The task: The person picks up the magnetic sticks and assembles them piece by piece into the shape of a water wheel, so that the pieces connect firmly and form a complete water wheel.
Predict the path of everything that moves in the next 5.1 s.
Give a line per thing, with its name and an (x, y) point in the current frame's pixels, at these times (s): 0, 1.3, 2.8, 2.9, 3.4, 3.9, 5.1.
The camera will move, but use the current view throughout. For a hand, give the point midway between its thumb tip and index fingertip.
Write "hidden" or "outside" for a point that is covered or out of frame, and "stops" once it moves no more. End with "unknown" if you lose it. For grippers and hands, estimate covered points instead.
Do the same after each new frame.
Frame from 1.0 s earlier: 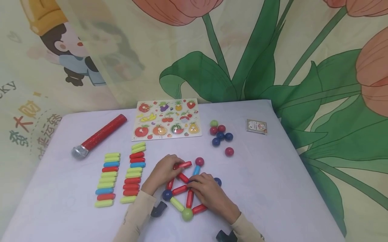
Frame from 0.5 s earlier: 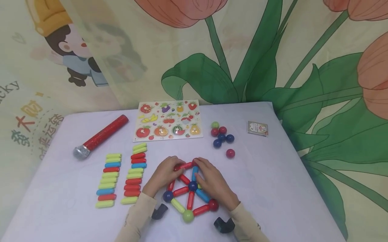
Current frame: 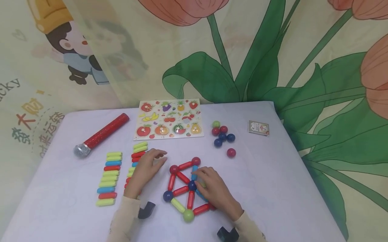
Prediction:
lime green magnetic stick: (141, 145) (166, 147) (192, 164) stops
left hand: (166, 157) (162, 146) (191, 162) (190, 163) (189, 164) (189, 165) (140, 145)
right hand: (192, 180) (187, 189) (191, 190) (190, 190) (199, 175) (197, 169) (189, 191)

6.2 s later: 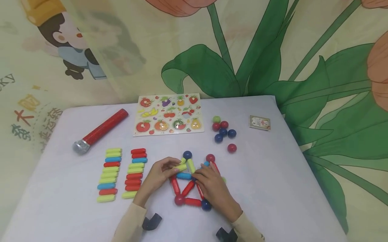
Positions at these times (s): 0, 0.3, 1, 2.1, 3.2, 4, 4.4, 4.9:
red magnetic stick: (176, 186) (180, 191) stops
lime green magnetic stick: (182, 161) hidden hidden hidden hidden hidden (175, 171) (175, 171)
lime green magnetic stick: (180, 167) (182, 167) (196, 156) (194, 158) (195, 158) (194, 157) (191, 156) (191, 156)
left hand: (180, 167) (182, 166) (194, 155) (194, 158) (195, 159) (194, 159) (188, 157) (179, 157)
right hand: (193, 181) (193, 182) (193, 183) (193, 183) (205, 158) (200, 157) (203, 159) (192, 182)

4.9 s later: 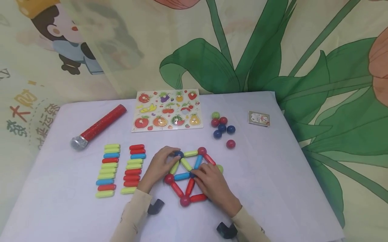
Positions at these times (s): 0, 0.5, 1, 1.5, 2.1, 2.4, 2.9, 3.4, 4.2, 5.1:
red magnetic stick: (137, 147) (137, 147) (137, 140) (193, 161) (193, 165) (193, 166) (193, 169) (194, 169) (194, 172) hidden
red magnetic ball: (231, 144) (231, 144) (231, 144) (231, 144) (231, 144) (231, 144) (230, 144) (199, 159) (194, 166) (194, 166)
left hand: (178, 154) (134, 143) (138, 138) (190, 160) (167, 160) (170, 161) (182, 166) (193, 171) (190, 170) (138, 147)
right hand: (191, 178) (190, 176) (191, 175) (190, 161) (190, 168) (187, 170) (226, 144) (196, 161) (204, 161) (220, 157)

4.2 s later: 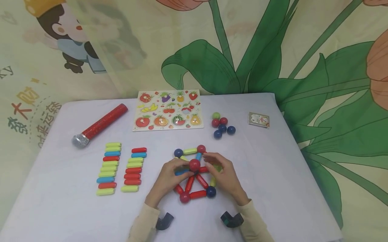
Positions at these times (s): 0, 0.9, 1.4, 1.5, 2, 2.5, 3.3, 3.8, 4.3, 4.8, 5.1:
red magnetic stick: (139, 150) (143, 149) (143, 142) (147, 140) (200, 154) (210, 160) stops
blue magnetic stick: (139, 155) (139, 155) (139, 155) (139, 155) (139, 155) (139, 155) (139, 155) (140, 152) (142, 151) (170, 144) (206, 155)
left hand: (191, 169) (139, 146) (140, 141) (143, 139) (195, 155) (197, 165) (147, 149) (138, 152) (144, 149) (171, 144) (206, 155)
right hand: (204, 160) (221, 156) (221, 156) (221, 155) (200, 155) (209, 160) (225, 155) (230, 155) (231, 154) (226, 152) (210, 155)

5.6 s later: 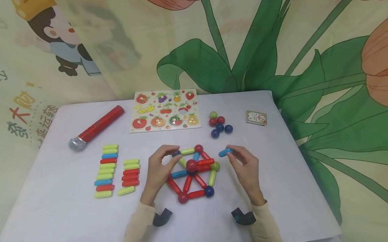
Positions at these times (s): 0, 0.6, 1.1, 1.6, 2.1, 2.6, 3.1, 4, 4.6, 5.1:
magnetic stick-and-ball wheel assembly: (191, 173) (191, 173) (191, 173) (191, 172) (191, 172) (191, 172) (191, 172) (190, 164) (186, 156) (187, 158)
red magnetic stick: (175, 187) (175, 187) (175, 187) (175, 187) (175, 187) (175, 187) (175, 187) (180, 183) (193, 179) (193, 179)
lime green magnetic stick: (171, 163) (171, 163) (171, 163) (171, 163) (171, 163) (171, 163) (171, 163) (168, 164) (172, 174) (172, 174)
lime green magnetic stick: (188, 151) (188, 151) (188, 151) (188, 151) (188, 151) (188, 151) (188, 151) (178, 147) (168, 152) (168, 152)
red magnetic ball: (192, 165) (192, 165) (192, 165) (192, 165) (191, 165) (191, 164) (191, 164) (189, 156) (187, 149) (187, 149)
red magnetic stick: (206, 162) (206, 162) (206, 162) (206, 162) (206, 162) (206, 162) (206, 162) (200, 148) (191, 137) (191, 137)
blue magnetic stick: (225, 153) (217, 162) (217, 163) (217, 163) (217, 163) hidden hidden hidden hidden hidden
dark blue magnetic ball: (229, 129) (229, 129) (229, 129) (230, 136) (217, 157) (219, 160) (219, 159) (211, 141) (193, 126) (193, 126)
lime green magnetic stick: (132, 162) (132, 162) (132, 162) (132, 162) (132, 162) (132, 162) (132, 162) (132, 162) (134, 161) (137, 156)
left hand: (180, 152) (136, 155) (148, 156) (187, 170) (191, 169) (192, 169) (192, 169) (172, 174) (135, 159) (138, 154)
right hand: (224, 152) (214, 162) (230, 133) (228, 135) (217, 157) (217, 159) (217, 158) (209, 175) (209, 152) (215, 153)

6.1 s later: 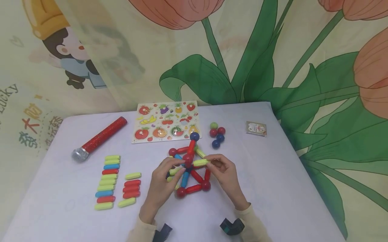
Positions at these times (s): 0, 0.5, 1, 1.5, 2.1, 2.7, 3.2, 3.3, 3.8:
lime green magnetic stick: (133, 176) (133, 175) (134, 175) (135, 173) (177, 165) (217, 155) (212, 157) stops
left hand: (184, 168) (140, 167) (136, 172) (136, 172) (177, 167) (178, 167) (185, 161) (189, 159) (194, 157)
right hand: (205, 162) (207, 158) (206, 157) (205, 155) (206, 163) (217, 153) (209, 155) (213, 152) (211, 146)

